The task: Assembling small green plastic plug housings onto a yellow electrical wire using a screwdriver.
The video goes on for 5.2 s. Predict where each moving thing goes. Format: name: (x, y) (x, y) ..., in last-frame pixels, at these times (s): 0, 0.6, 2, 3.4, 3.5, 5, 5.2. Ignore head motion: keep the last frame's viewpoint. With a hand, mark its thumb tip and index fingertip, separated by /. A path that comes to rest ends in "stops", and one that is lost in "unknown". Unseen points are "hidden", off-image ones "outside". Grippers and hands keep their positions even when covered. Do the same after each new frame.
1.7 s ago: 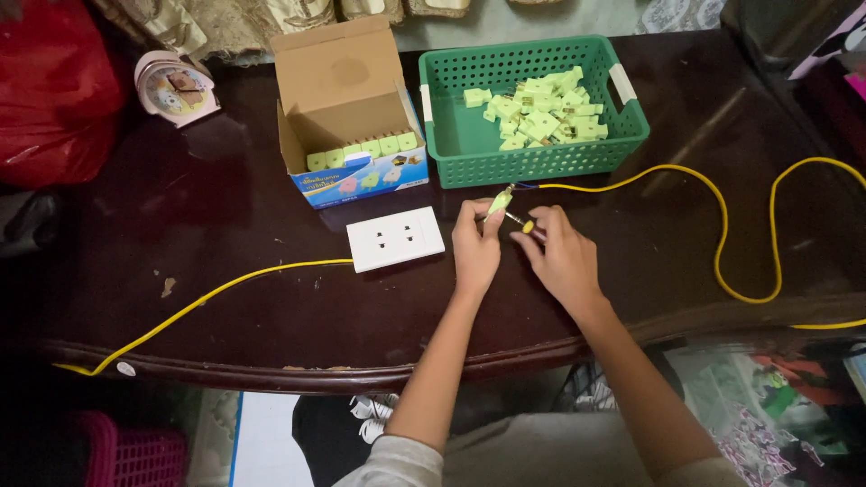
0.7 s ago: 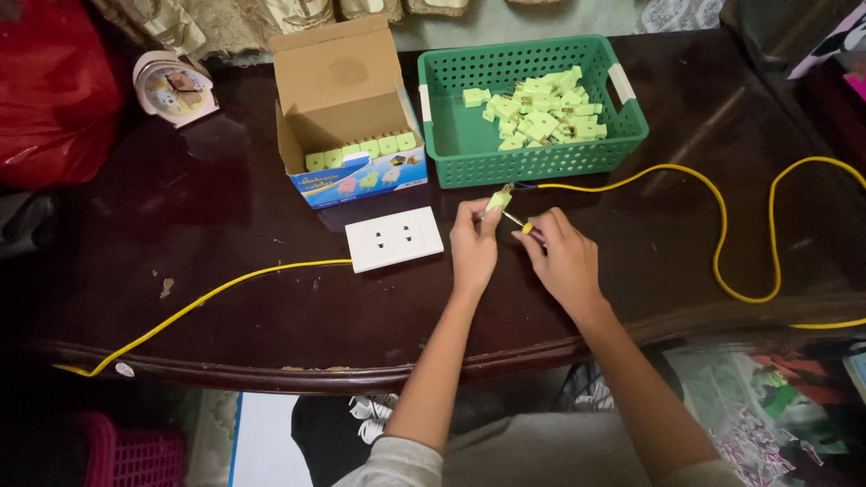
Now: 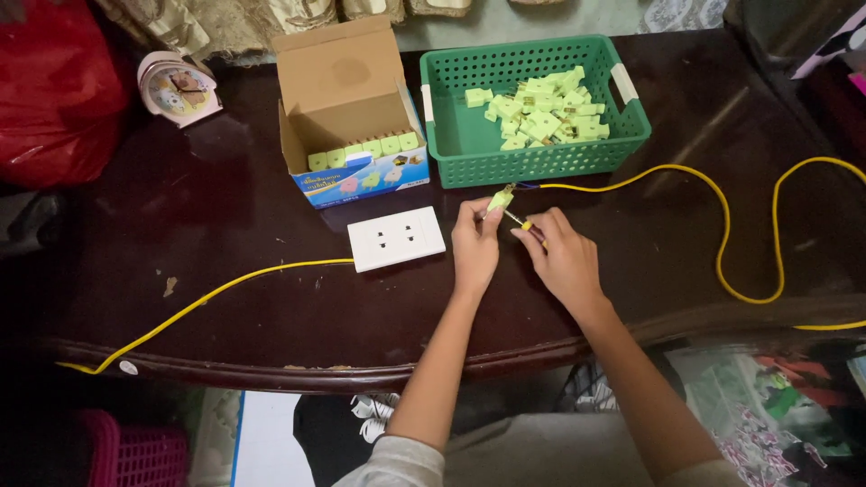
light green plug: (499, 200) (500, 201) (502, 202) (503, 203) (502, 204) (358, 138) (368, 120)
left hand: (497, 206)/(493, 201) (497, 205)/(494, 201) (502, 205)/(497, 201) (501, 207)/(497, 207) (501, 208)/(496, 207) (350, 150)/(339, 133) (371, 121)/(358, 118)

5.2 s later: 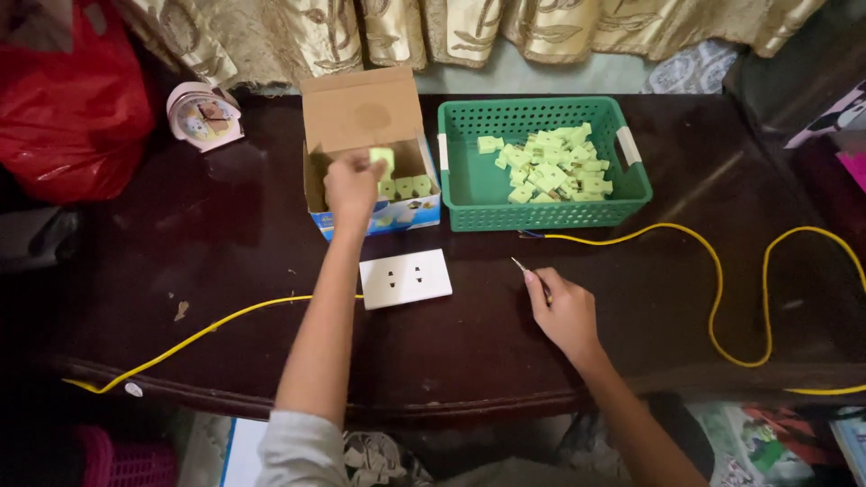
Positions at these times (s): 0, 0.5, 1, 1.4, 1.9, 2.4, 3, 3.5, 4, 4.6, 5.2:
red and yellow screwdriver: (532, 276) (530, 273) (533, 273) (533, 271) (533, 271) (535, 269) (554, 265) (553, 260) (552, 262) (538, 257) (531, 254)
light green plug: (382, 162) hidden hidden hidden (417, 172) stops
light green plug: hidden hidden hidden hidden hidden (544, 144) (522, 264) (522, 277) stops
left hand: (385, 165)/(373, 160) (409, 170)/(406, 167) (407, 170)/(402, 167) (402, 101)/(405, 83) (520, 167)/(527, 154) (546, 161)/(548, 133) (529, 280)/(519, 251) (521, 291)/(513, 268) stops
right hand: (530, 278)/(534, 283) (528, 274)/(533, 279) (529, 272)/(536, 280) (531, 273)/(538, 279) (530, 273)/(538, 275) (535, 273)/(539, 275) (545, 265)/(564, 262) (558, 270)/(569, 248) (555, 245)/(558, 234) (543, 249)/(533, 222) (534, 233)/(535, 230)

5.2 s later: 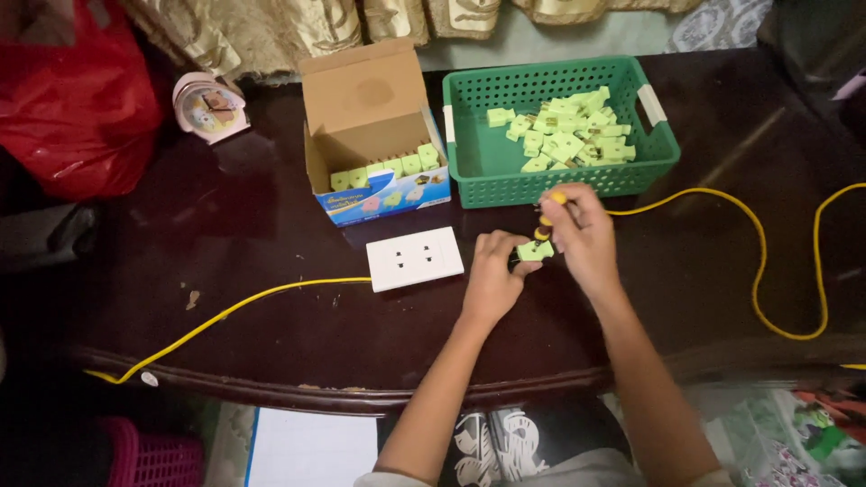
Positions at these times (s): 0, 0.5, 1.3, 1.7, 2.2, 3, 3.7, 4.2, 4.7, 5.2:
right hand: (550, 201)/(551, 198) (569, 194)/(549, 180) (585, 187)/(554, 179) (575, 188)/(555, 194) (580, 193)/(561, 189) (586, 187)/(559, 184) (585, 189)/(552, 184) (575, 188)/(546, 186) (565, 199)/(556, 197) (566, 202)/(560, 200)

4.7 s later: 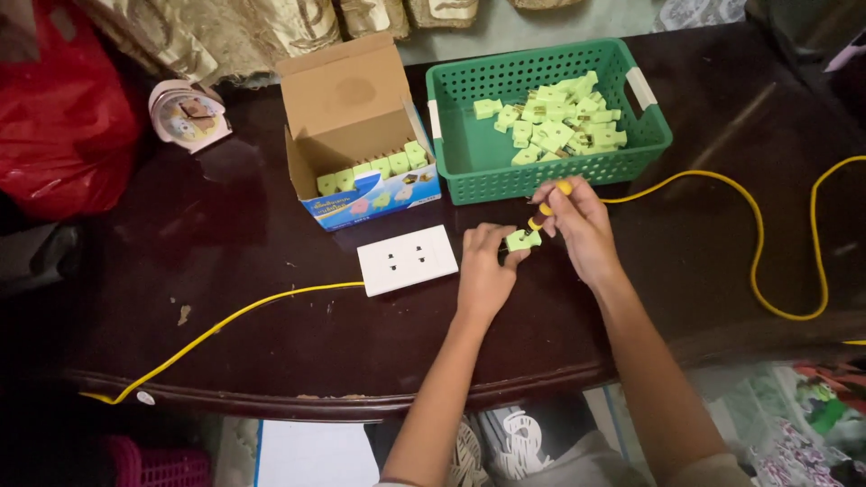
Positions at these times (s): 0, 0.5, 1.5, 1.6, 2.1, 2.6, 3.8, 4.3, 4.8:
right hand: (555, 189)/(546, 188) (555, 192)/(550, 190) (571, 180)/(540, 187) (572, 183)/(541, 180) (549, 192)/(546, 191) (551, 195)/(537, 179) (540, 201)/(542, 189) (548, 193)/(533, 175) (557, 181)/(556, 185)

